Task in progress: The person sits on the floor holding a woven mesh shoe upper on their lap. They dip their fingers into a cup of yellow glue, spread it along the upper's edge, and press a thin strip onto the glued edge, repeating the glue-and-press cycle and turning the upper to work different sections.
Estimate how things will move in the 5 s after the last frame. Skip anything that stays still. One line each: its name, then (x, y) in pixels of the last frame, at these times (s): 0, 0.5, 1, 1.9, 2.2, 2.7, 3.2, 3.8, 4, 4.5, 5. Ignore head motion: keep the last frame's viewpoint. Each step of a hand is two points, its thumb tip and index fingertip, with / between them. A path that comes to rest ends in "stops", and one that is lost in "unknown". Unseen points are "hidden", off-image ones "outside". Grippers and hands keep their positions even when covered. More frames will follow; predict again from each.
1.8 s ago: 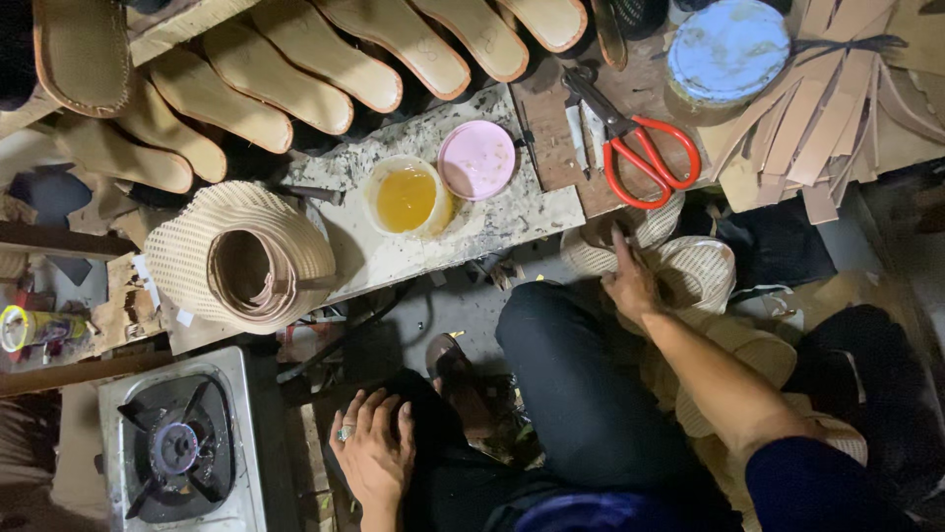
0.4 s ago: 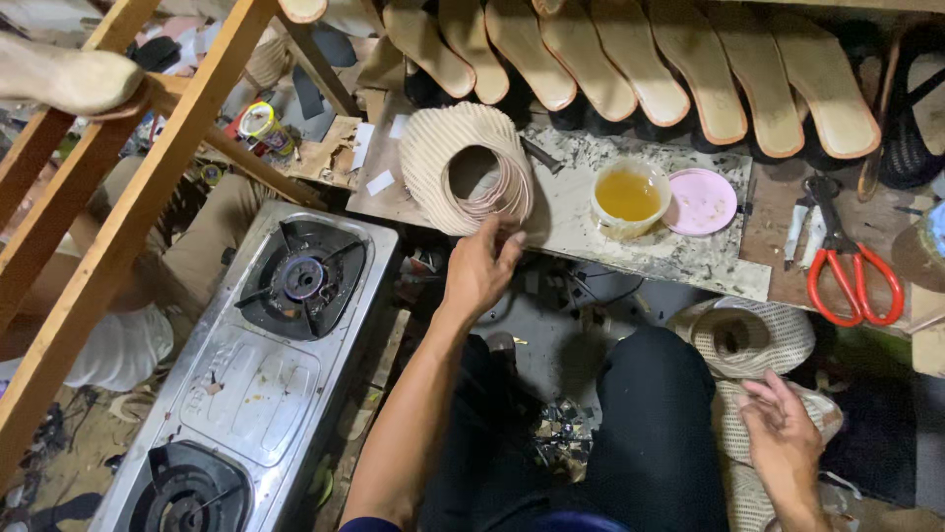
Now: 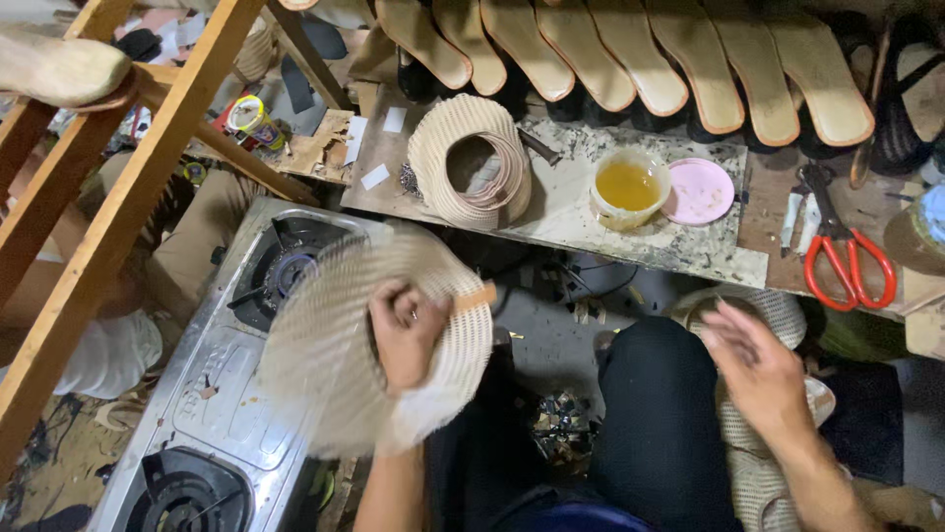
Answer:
cream woven mesh shoe upper with tan tab: (351, 337) (430, 442) (478, 443) (446, 470) (457, 457) (440, 437) (478, 438) (482, 411) (510, 392) (477, 428) (497, 417)
left hand: (439, 298)/(417, 286) (476, 354)/(482, 352) (497, 344)/(513, 338) (501, 352)/(521, 368) (473, 338)/(488, 349) (454, 353)/(471, 346) (502, 347)/(514, 334) (486, 333)/(493, 313) (492, 327)/(496, 305) (471, 331)/(488, 317) (488, 324)/(501, 311)
right hand: (711, 340)/(720, 307) (614, 228)/(625, 187) (566, 375)/(548, 344) (579, 371)/(548, 347) (602, 288)/(589, 267) (602, 212)/(623, 194) (556, 394)/(527, 355) (563, 381)/(537, 355) (529, 375)/(538, 298) (595, 215)/(613, 179) (543, 381)/(522, 346)

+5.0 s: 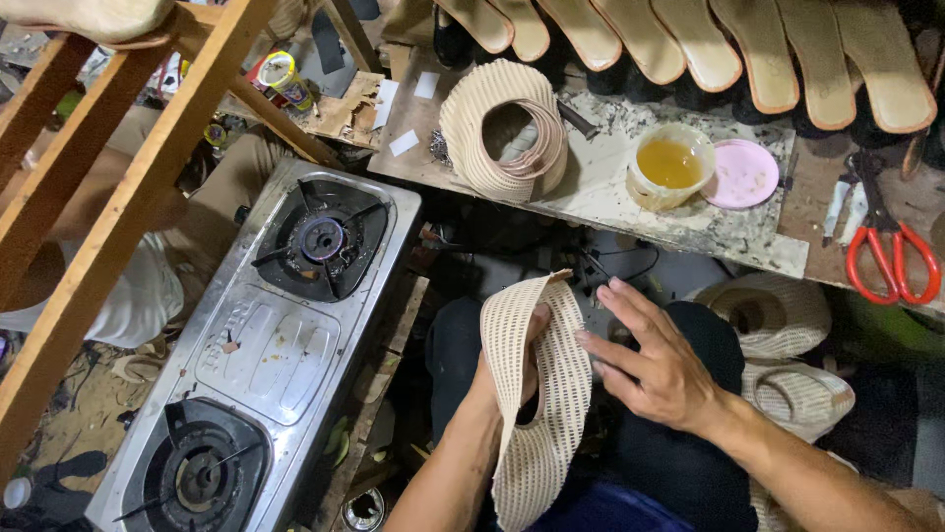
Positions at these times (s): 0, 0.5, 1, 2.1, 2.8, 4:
cream woven mesh shoe upper with tan tab: (546, 399) (552, 389) (567, 409) (545, 386) (551, 404) (546, 412)
left hand: (542, 307)/(553, 294) (544, 309)/(564, 300) (553, 312)/(568, 307) (547, 310)/(561, 299) (549, 328)/(560, 341) (556, 331)/(573, 328)
right hand: (596, 367)/(580, 331) (621, 354)/(593, 329) (600, 324)/(600, 268) (618, 350)/(588, 339) (612, 281)/(614, 243) (619, 372)/(594, 353)

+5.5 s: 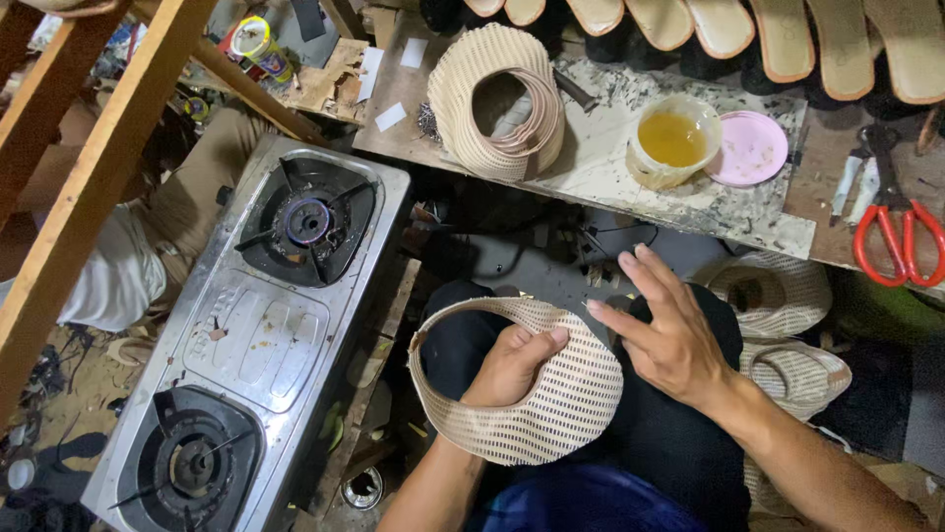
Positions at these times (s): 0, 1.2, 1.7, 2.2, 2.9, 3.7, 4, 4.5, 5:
cream woven mesh shoe upper with tan tab: (554, 402) (536, 393) (556, 411) (524, 418) (542, 390) (551, 392) (558, 389) (549, 371) (560, 370)
left hand: (560, 332)/(582, 346) (539, 340)/(563, 337) (570, 353)/(589, 350) (556, 337)/(564, 329) (532, 326)/(549, 308) (537, 329)/(560, 309) (536, 318)/(554, 296) (544, 313)/(551, 294) (539, 323)/(545, 294)
right hand: (622, 325)/(588, 310) (657, 176)/(672, 169) (632, 334)/(600, 310) (594, 350)/(590, 283) (624, 246)/(626, 225) (616, 315)/(579, 290) (600, 330)/(611, 272) (640, 168)/(676, 113) (608, 308)/(602, 270)

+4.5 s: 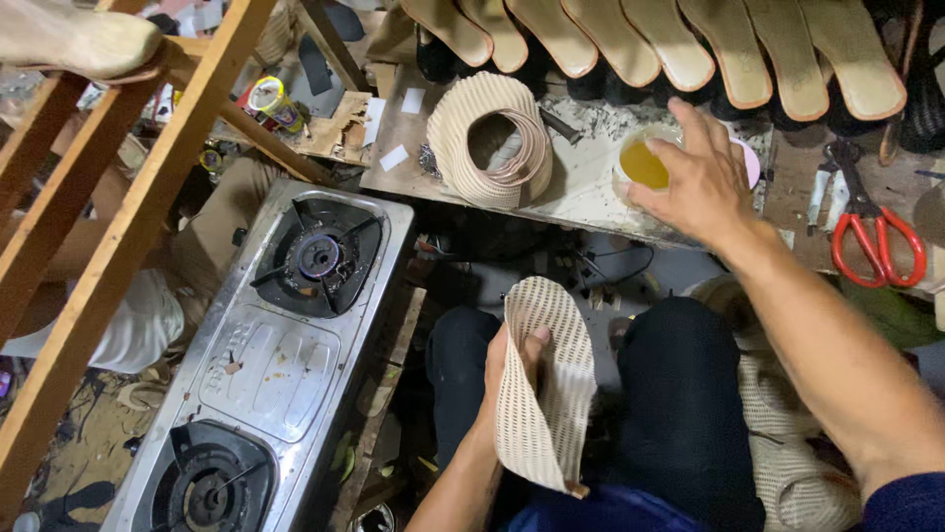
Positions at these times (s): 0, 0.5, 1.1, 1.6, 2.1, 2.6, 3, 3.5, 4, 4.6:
cream woven mesh shoe upper with tan tab: (552, 384) (563, 383) (557, 384) (567, 383) (559, 376) (573, 402) (565, 400) (555, 380) (568, 376) (563, 367)
left hand: (543, 329)/(549, 311) (539, 338)/(544, 311) (542, 334)/(556, 314) (560, 340)/(565, 331) (555, 336)/(560, 328) (577, 366)/(579, 347) (568, 358)/(573, 349) (551, 346)/(554, 332) (561, 334)/(562, 316) (553, 335)/(564, 349)
right hand: (624, 191)/(651, 141) (603, 321)/(595, 284) (600, 320)/(591, 282) (626, 203)/(643, 149) (612, 330)/(600, 299) (615, 331)/(584, 305) (625, 298)/(598, 278) (621, 244)/(620, 235) (611, 337)/(584, 318) (615, 229)/(619, 192)

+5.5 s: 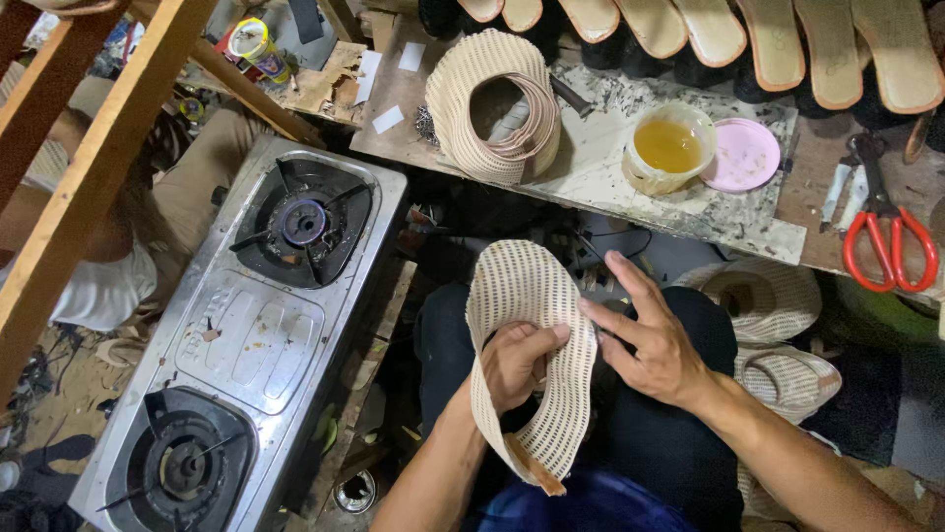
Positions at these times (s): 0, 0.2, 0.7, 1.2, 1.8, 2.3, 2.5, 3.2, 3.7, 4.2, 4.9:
cream woven mesh shoe upper with tan tab: (561, 362) (551, 352) (541, 340) (520, 298) (520, 290) (522, 290) (512, 292) (486, 357) (482, 283) (477, 306) (502, 333)
left hand: (554, 332)/(568, 339) (545, 326)/(559, 329) (539, 300)/(553, 302) (536, 318)/(548, 324) (553, 323)/(570, 322) (551, 322)/(570, 319) (542, 307)/(553, 311) (529, 322)/(537, 311) (535, 308)/(549, 307) (543, 314)/(563, 314) (547, 323)/(558, 311)
right hand: (600, 338)/(582, 304) (607, 347)/(579, 338) (575, 355)/(573, 291) (641, 183)/(664, 137) (596, 351)/(574, 326) (610, 347)/(579, 337) (594, 354)/(585, 318) (658, 192)/(674, 176) (592, 348)/(563, 317) (608, 369)/(571, 354) (610, 362)/(577, 357)

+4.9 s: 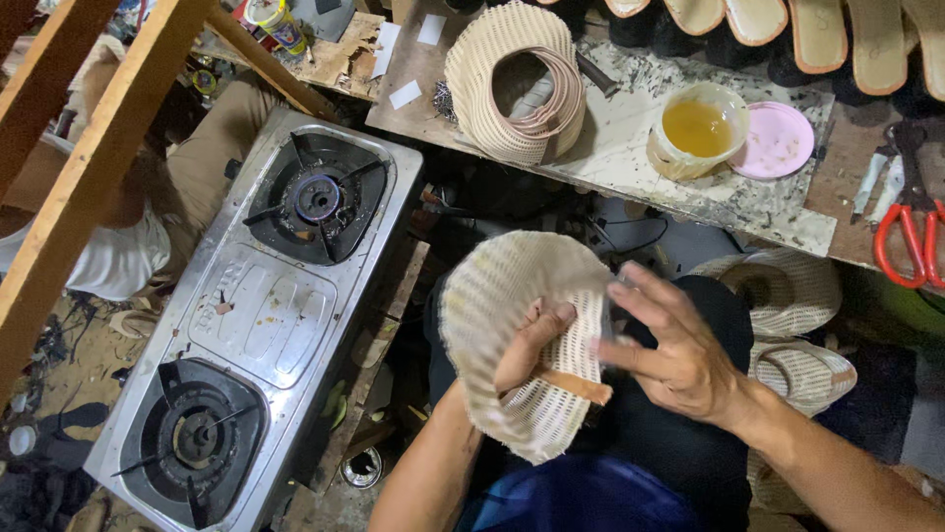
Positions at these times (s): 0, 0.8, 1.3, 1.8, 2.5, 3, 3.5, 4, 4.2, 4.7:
cream woven mesh shoe upper with tan tab: (517, 318) (573, 314) (886, 442) (840, 437) (836, 419) (821, 409) (820, 390) stops
left hand: (563, 309)/(574, 298) (558, 363)/(566, 348) (560, 359)/(568, 351) (536, 355)/(546, 345) (547, 352)/(558, 344) (539, 331)/(561, 320) (672, 435)/(665, 341) (698, 501)/(702, 399) (554, 318)/(605, 268) (589, 301)/(624, 272)
right hand: (626, 352)/(594, 345) (676, 401)/(758, 332) (883, 488)/outside (772, 416)/(859, 429) (764, 408)/(830, 410) (728, 393)/(798, 395) (706, 372)/(730, 316) (730, 334)/(698, 290) (721, 364)/(725, 282) (723, 303)/(723, 256)

